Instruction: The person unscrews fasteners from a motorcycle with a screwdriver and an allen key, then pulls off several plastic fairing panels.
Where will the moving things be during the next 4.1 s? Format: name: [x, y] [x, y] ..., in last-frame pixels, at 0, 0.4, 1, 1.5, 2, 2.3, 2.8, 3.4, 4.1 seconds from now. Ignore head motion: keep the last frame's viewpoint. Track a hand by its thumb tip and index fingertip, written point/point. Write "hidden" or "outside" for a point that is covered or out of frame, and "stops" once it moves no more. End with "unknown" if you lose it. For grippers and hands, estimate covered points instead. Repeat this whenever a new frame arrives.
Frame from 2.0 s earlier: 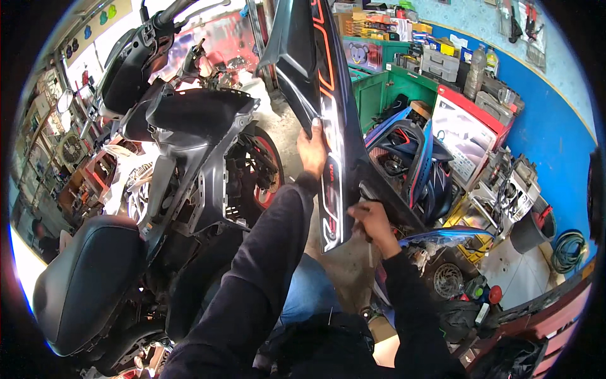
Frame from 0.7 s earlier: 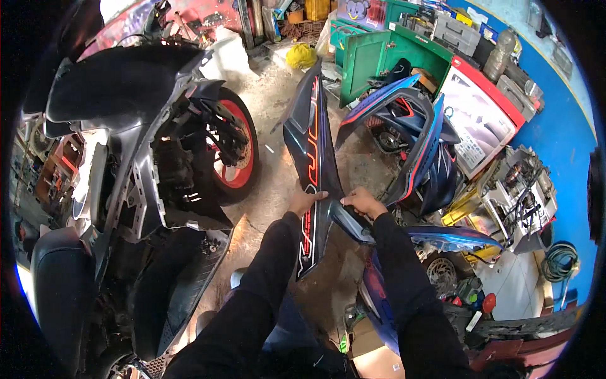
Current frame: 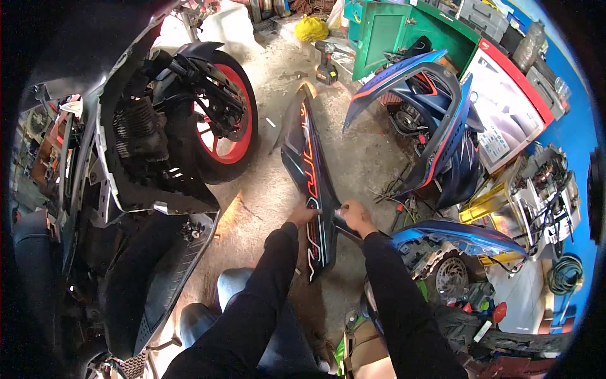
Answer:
black fairing panel with red and white graphics: [312, 185] [307, 153] [307, 153] [307, 153] [307, 153] [307, 153] [307, 153] hidden hidden
screwdriver: hidden [359, 236] [289, 244] [181, 248] hidden hidden hidden hidden hidden
left hand: [320, 208]/[312, 192] [325, 198]/[329, 191] [205, 225]/[216, 227] [99, 223]/[110, 221] [52, 235]/[45, 209] unknown
right hand: [340, 211]/[347, 208] [331, 195]/[331, 191] [217, 227]/[219, 220] [116, 220]/[122, 215] [49, 211]/[56, 200] unknown

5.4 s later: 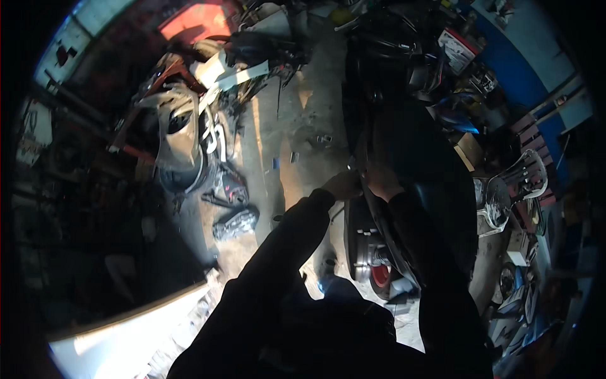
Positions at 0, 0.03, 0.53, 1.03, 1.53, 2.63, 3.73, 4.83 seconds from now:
screwdriver: [336, 214] [333, 207] [341, 175] [346, 152] [351, 134] hidden [359, 130] [362, 133]
left hand: [363, 194]/[361, 176] [357, 188]/[356, 171] [359, 145]/[354, 136] [376, 120]/[380, 131] [368, 126]/[378, 140] [370, 142]/[372, 150] [360, 115]/[361, 117] [370, 101]/[377, 110]
right hand: [365, 175]/[366, 169] [362, 170]/[363, 165] [364, 151]/[367, 151] [370, 150]/[375, 148] [372, 140]/[380, 145] [361, 115]/[368, 116] [361, 118]/[367, 116] [372, 118]/[385, 117]

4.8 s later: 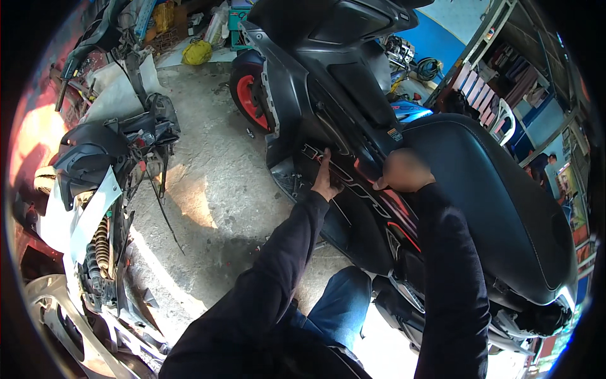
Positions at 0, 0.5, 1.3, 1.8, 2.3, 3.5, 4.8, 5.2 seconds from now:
black fairing panel with red and white graphics: [400, 223] [395, 227] [396, 225] [395, 229] [392, 229] [389, 223] [390, 230] [398, 234]
left hand: [326, 149]/[343, 158] [321, 150]/[342, 155] [306, 147]/[331, 148] [304, 153]/[331, 151] [304, 156]/[331, 155] [311, 126]/[302, 124] [324, 143]/[317, 148] [320, 136]/[315, 143]
right hand: [378, 186]/[394, 170] [374, 189]/[388, 175] [376, 191]/[390, 182] [374, 191]/[391, 186] [373, 198]/[391, 196] [331, 134]/[348, 119] [356, 181]/[376, 177] [369, 195]/[391, 192]

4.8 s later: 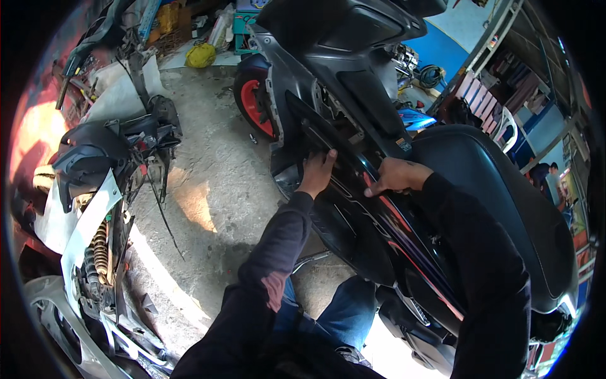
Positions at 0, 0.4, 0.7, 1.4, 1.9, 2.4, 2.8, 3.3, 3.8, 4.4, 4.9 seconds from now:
black fairing panel with red and white graphics: [400, 242] [408, 245] [405, 250] [408, 250] [403, 237] [413, 237] [418, 237] [425, 248] [407, 257] [406, 244] [397, 230]
silver folding passenger footpeg: [415, 310] [415, 310] [415, 310] [415, 310] [415, 310] [413, 305] [386, 310] stops
left hand: [336, 153]/[328, 157] [332, 145]/[326, 152] [331, 152]/[323, 152] [368, 193]/[398, 209] [375, 196]/[400, 211] [374, 191]/[394, 204] [398, 196]/[416, 213] [376, 191]/[396, 208] [365, 199]/[388, 207] [319, 162]/[344, 162] [322, 167]/[348, 159]
right hand: [368, 193]/[388, 189] [382, 207]/[402, 204] [392, 228]/[414, 217] [414, 253]/[430, 233] [423, 268]/[434, 254] [416, 319]/[416, 318] [341, 306]/[344, 298] [405, 310]/[410, 301] [397, 323]/[403, 307] [407, 321]/[413, 313] [411, 321]/[415, 313]

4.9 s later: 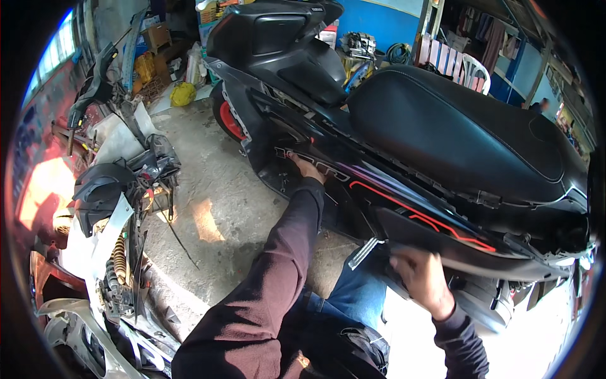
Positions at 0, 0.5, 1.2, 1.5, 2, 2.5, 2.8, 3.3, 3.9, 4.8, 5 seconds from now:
black fairing panel with red and white graphics: [379, 191] [358, 184] [360, 204] [360, 197] [333, 211] [331, 216] [326, 209] [328, 211] [341, 210] [333, 195] [335, 202]
left hand: [290, 152]/[314, 140] [294, 155]/[315, 145] [288, 160]/[306, 147] [294, 164]/[314, 154] [284, 145]/[302, 150] [281, 147]/[303, 156] [283, 145]/[303, 151] [282, 147]/[301, 154] [284, 144]/[307, 154] [277, 120]/[282, 125] [282, 130]/[284, 130]
right hand: [395, 262]/[398, 255] [331, 154]/[340, 144] [320, 156]/[327, 144] [320, 147]/[321, 145] [313, 158]/[303, 145] [317, 125]/[315, 133] [317, 120]/[315, 121] [301, 119]/[299, 124] [305, 113]/[310, 120] [297, 115]/[298, 119] [299, 120]/[299, 120]

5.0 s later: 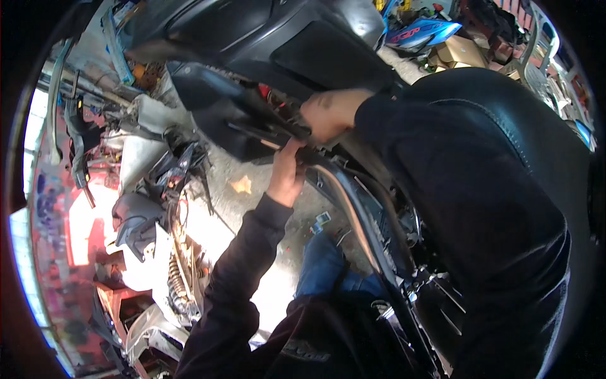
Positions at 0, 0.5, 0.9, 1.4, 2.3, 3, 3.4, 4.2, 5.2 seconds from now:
black fairing panel with red and white graphics: [369, 242] [360, 251] [360, 250] [366, 249] [414, 214] [394, 239] [355, 269] [273, 229] [216, 226]
left hand: [298, 142]/[300, 140] [290, 154]/[290, 153] [290, 157]/[293, 153] [287, 155]/[293, 152] [311, 138]/[334, 135] [273, 162]/[300, 154] [241, 173]/[270, 170] [237, 227]/[253, 215] [191, 221]/[185, 215]
right hand: [317, 136]/[318, 126] [320, 134]/[313, 126] [325, 142]/[318, 133] [327, 150]/[327, 146] [340, 145]/[340, 143] [323, 162]/[334, 159] [289, 231]/[305, 220] [204, 177]/[213, 166] [220, 237]/[221, 207]

